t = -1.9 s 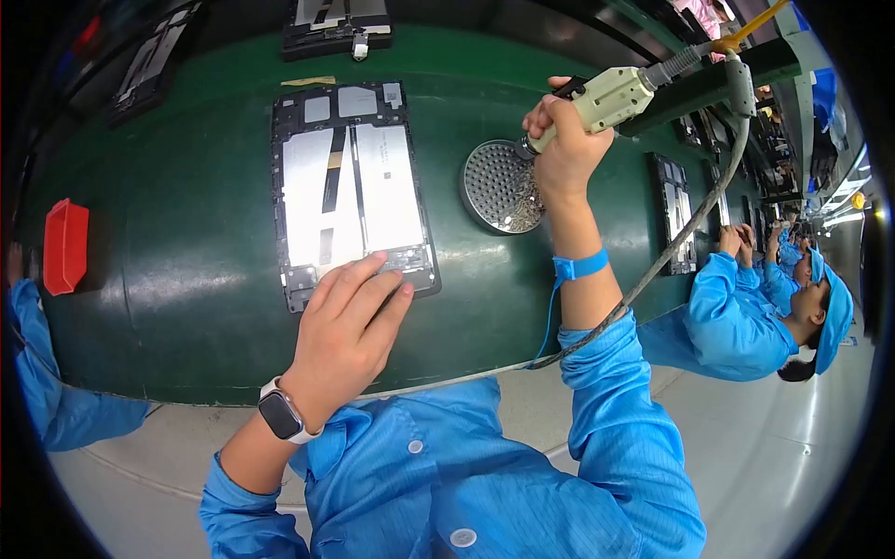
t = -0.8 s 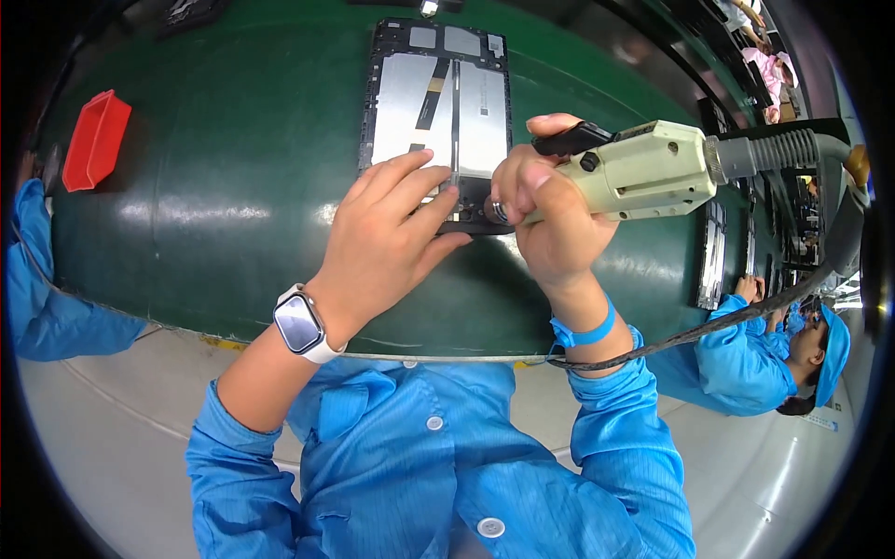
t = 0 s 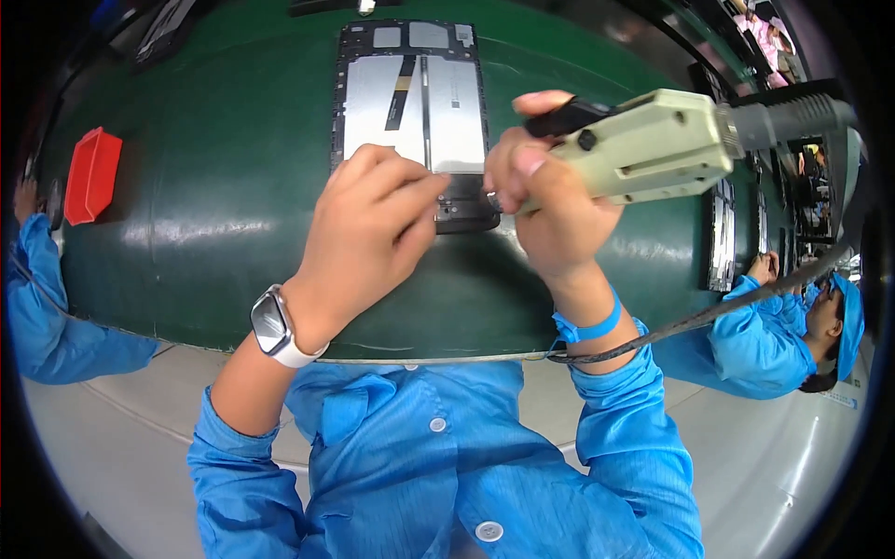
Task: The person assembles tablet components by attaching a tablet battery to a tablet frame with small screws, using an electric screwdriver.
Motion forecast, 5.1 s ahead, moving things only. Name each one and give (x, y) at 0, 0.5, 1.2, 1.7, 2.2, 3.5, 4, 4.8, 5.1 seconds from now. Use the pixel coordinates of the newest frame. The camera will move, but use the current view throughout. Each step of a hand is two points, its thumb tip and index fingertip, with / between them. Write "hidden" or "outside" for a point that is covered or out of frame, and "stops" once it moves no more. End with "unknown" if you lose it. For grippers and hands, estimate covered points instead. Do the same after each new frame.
pale green electric screwdriver: (646, 148) (658, 146) (649, 145) (643, 140) (654, 140) (657, 140) (653, 139) (673, 91) (665, 91)
open tablet frame with silver battery: (413, 123) (413, 123) (413, 123) (413, 123) (413, 123) (413, 123) (417, 119) outside outside
open tablet frame with silver battery: (333, 4) (333, 4) (333, 4) (333, 4) (333, 4) (333, 4) (333, 4) (333, 4) outside
small black speaker module: (366, 7) (366, 7) (366, 7) (366, 7) (366, 7) (366, 7) (366, 7) (366, 7) (352, 30)
left hand: (431, 215)/(433, 190) (422, 239)/(434, 210) (429, 243)/(436, 212) (430, 240)/(432, 210) (425, 240)/(432, 210) (425, 236)/(434, 209) (425, 239)/(432, 200) (345, 14)/outside (218, 3)/(210, 11)
right hand: (518, 154)/(522, 101) (548, 143)/(549, 91) (538, 141)/(544, 89) (530, 141)/(537, 87) (546, 134)/(551, 87) (547, 135)/(554, 87) (550, 134)/(556, 84) (615, 80)/(615, 60) (608, 81)/(610, 65)

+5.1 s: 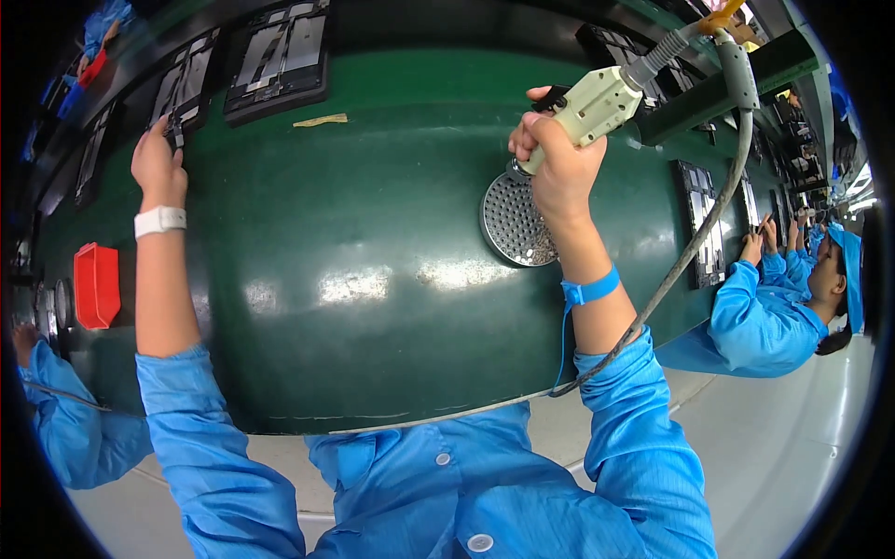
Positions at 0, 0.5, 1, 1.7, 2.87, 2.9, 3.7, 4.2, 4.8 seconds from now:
pale green electric screwdriver: (596, 106) (592, 112) (603, 131) (593, 143) (582, 139) (582, 139) (583, 140) (583, 140) (597, 145)
open tablet frame with silver battery: (183, 82) (154, 95) (189, 186) (340, 223) (353, 215) stops
small black speaker module: (206, 162) (240, 199) (279, 237) hidden (425, 311) (423, 304) (400, 282) (430, 314) (429, 307)
left hand: (162, 115)/(159, 121) (149, 127)/(149, 124) (206, 240)/(179, 198) (406, 339)/(417, 322) (409, 305)/(404, 297) (407, 305)/(402, 296) (393, 288)/(392, 243) (413, 324)/(414, 315) (413, 321)/(419, 311)
right hand: (531, 115)/(532, 95) (525, 114)/(530, 90) (542, 137)/(546, 103) (534, 152)/(541, 118) (512, 158)/(517, 126) (511, 158)/(517, 127) (512, 158)/(515, 136) (510, 160)/(515, 145) (511, 168)/(516, 150)

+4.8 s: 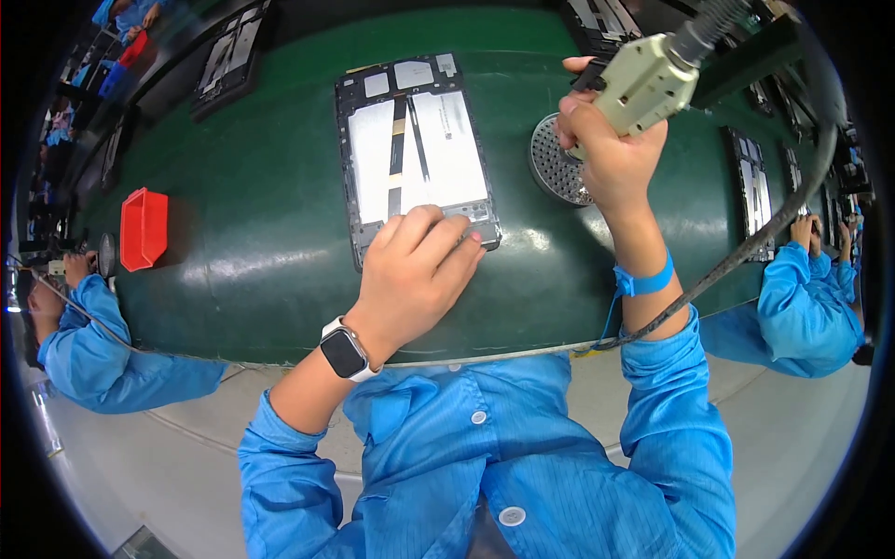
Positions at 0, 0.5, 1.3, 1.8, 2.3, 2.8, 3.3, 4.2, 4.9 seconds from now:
pale green electric screwdriver: (643, 87) (625, 147) (658, 135) (664, 70) (660, 72) (692, 79) (559, 134) (616, 119) (615, 108)
left hand: (467, 256)/(474, 243) (476, 259)/(472, 238) (469, 261)/(467, 240) (467, 250)/(462, 231) (467, 251)/(462, 232) (458, 261)/(470, 231) (451, 267)/(458, 239) (441, 256)/(443, 224) (441, 251)/(443, 228)
right hand: (565, 105)/(569, 89) (526, 179)/(509, 126) (544, 166)/(531, 110) (607, 74)/(601, 55) (602, 79)/(599, 62) (620, 75)/(619, 52) (460, 177)/(448, 128) (516, 142)/(504, 98) (510, 135)/(506, 89)

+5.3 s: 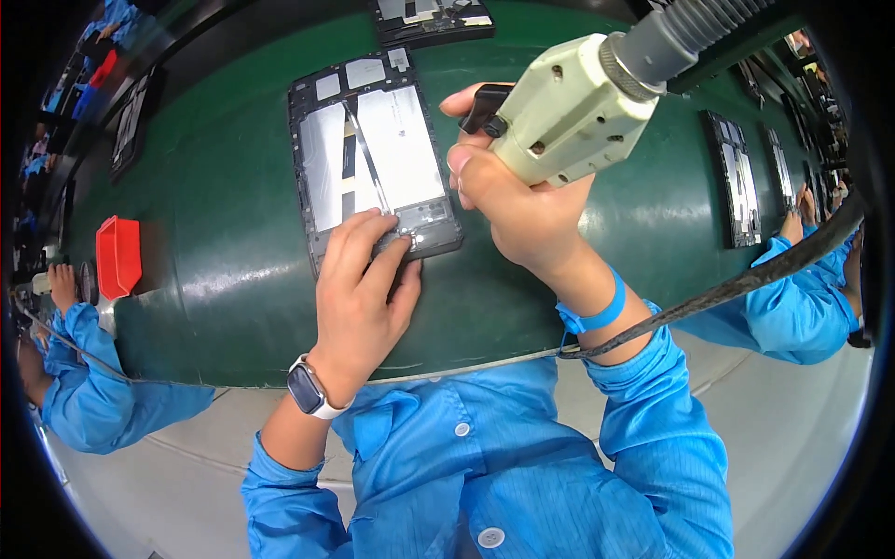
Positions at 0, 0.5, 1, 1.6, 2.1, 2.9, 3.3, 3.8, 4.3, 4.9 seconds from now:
pale green electric screwdriver: (576, 112) (605, 103) (647, 40) (649, 76) stops
open tablet frame with silver battery: (371, 154) (366, 159) (222, 133) stops
small black speaker module: (439, 236) (439, 236) (255, 174) (254, 164) stops
left hand: (408, 267)/(404, 242) (399, 267)/(382, 240) (241, 206)/(228, 182) (246, 192)/(234, 171) (246, 192)/(238, 172) (233, 167)/(229, 168) stops
right hand: (458, 153)/(452, 100) (487, 133)/(484, 80) (562, 55)/(560, 24) (570, 82)/(565, 50) (565, 86)/(563, 53) (563, 92)/(567, 67) (562, 92)/(565, 65) (561, 90)/(562, 67) (565, 89)/(563, 75) (561, 89)/(558, 59)

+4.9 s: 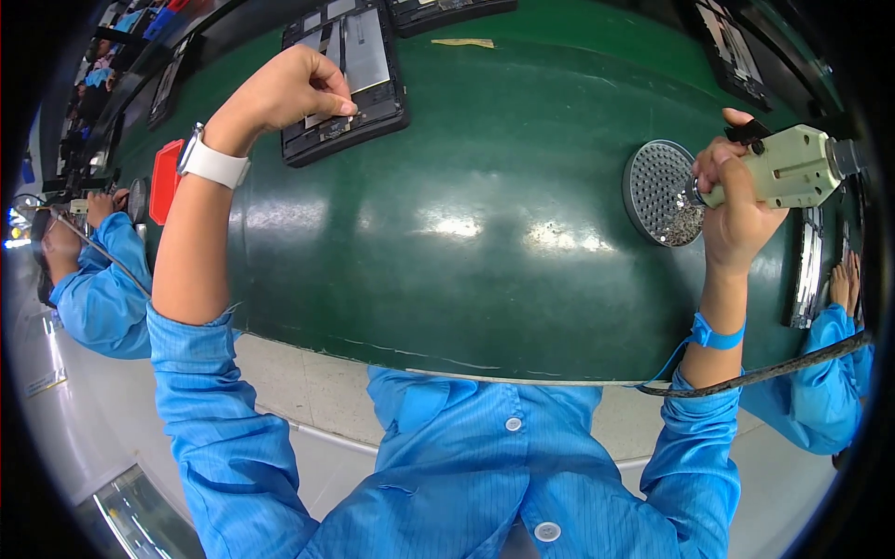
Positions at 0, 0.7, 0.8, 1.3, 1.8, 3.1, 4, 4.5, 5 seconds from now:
pale green electric screwdriver: (789, 168) (791, 169) (790, 170) (786, 174) (773, 160) (608, 148) stops
open tablet frame with silver battery: (341, 74) (341, 74) (341, 74) (341, 74) (328, 81) (393, 192) (319, 209) (230, 31) (220, 39)
open tablet frame with silver battery: (449, 8) (449, 8) (449, 8) (449, 8) (449, 8) (449, 8) (449, 8) (449, 8) outside
left hand: (347, 108)/(338, 107) (344, 112)/(336, 108) (341, 111)/(335, 105) (350, 116)/(350, 103) (369, 158)/(348, 119) (450, 292)/(443, 269) (312, 284)/(287, 248) (203, 65)/(195, 64) (351, 32)/(312, 13)
right hand: (720, 147)/(723, 117) (721, 150)/(725, 123) (721, 151)/(724, 126) (723, 155)/(726, 123) (707, 142)/(730, 92) (509, 284)/(480, 265) (497, 312)/(482, 272) (558, 262)/(552, 245) (676, 249)/(717, 222)

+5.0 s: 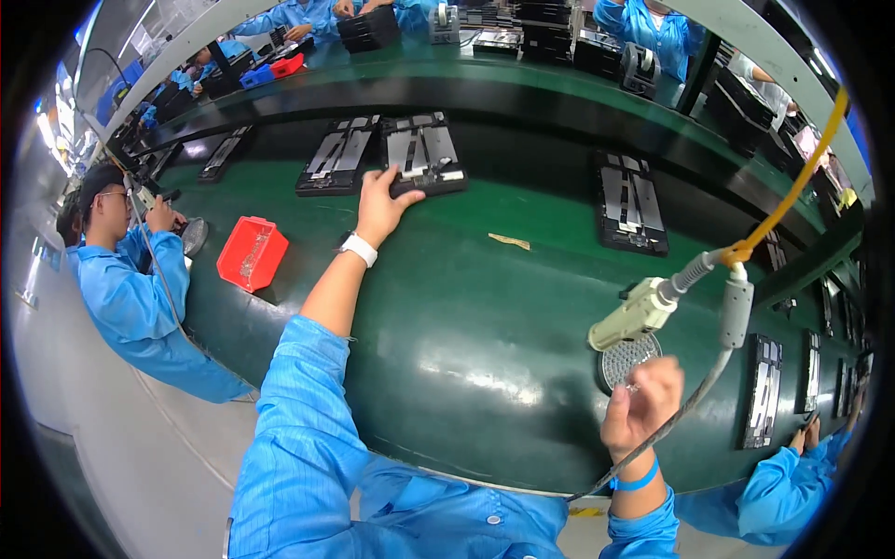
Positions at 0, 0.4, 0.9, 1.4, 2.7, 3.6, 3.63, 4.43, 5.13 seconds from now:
pale green electric screwdriver: (636, 313) (575, 312) (695, 375) (689, 364) (731, 338) (704, 314) (703, 314) (644, 373) (620, 368)
open tablet frame with silver battery: (424, 152) (444, 189) (521, 316) hidden (519, 312) stops
small black speaker module: hidden hidden (544, 362) hidden (541, 360) (538, 361) (539, 361) (543, 382) (550, 383)
left hand: (421, 192)/(397, 162) (398, 209)/(400, 193) (465, 361)/(464, 334) unknown
right hand: (612, 387)/(639, 366) (517, 337)/(533, 292) (655, 352)/(661, 336) (651, 349)/(656, 334) (695, 317)/(694, 297) (673, 298)/(673, 289) (673, 298)/(673, 289) (621, 360)/(623, 329) (598, 368)/(601, 339)

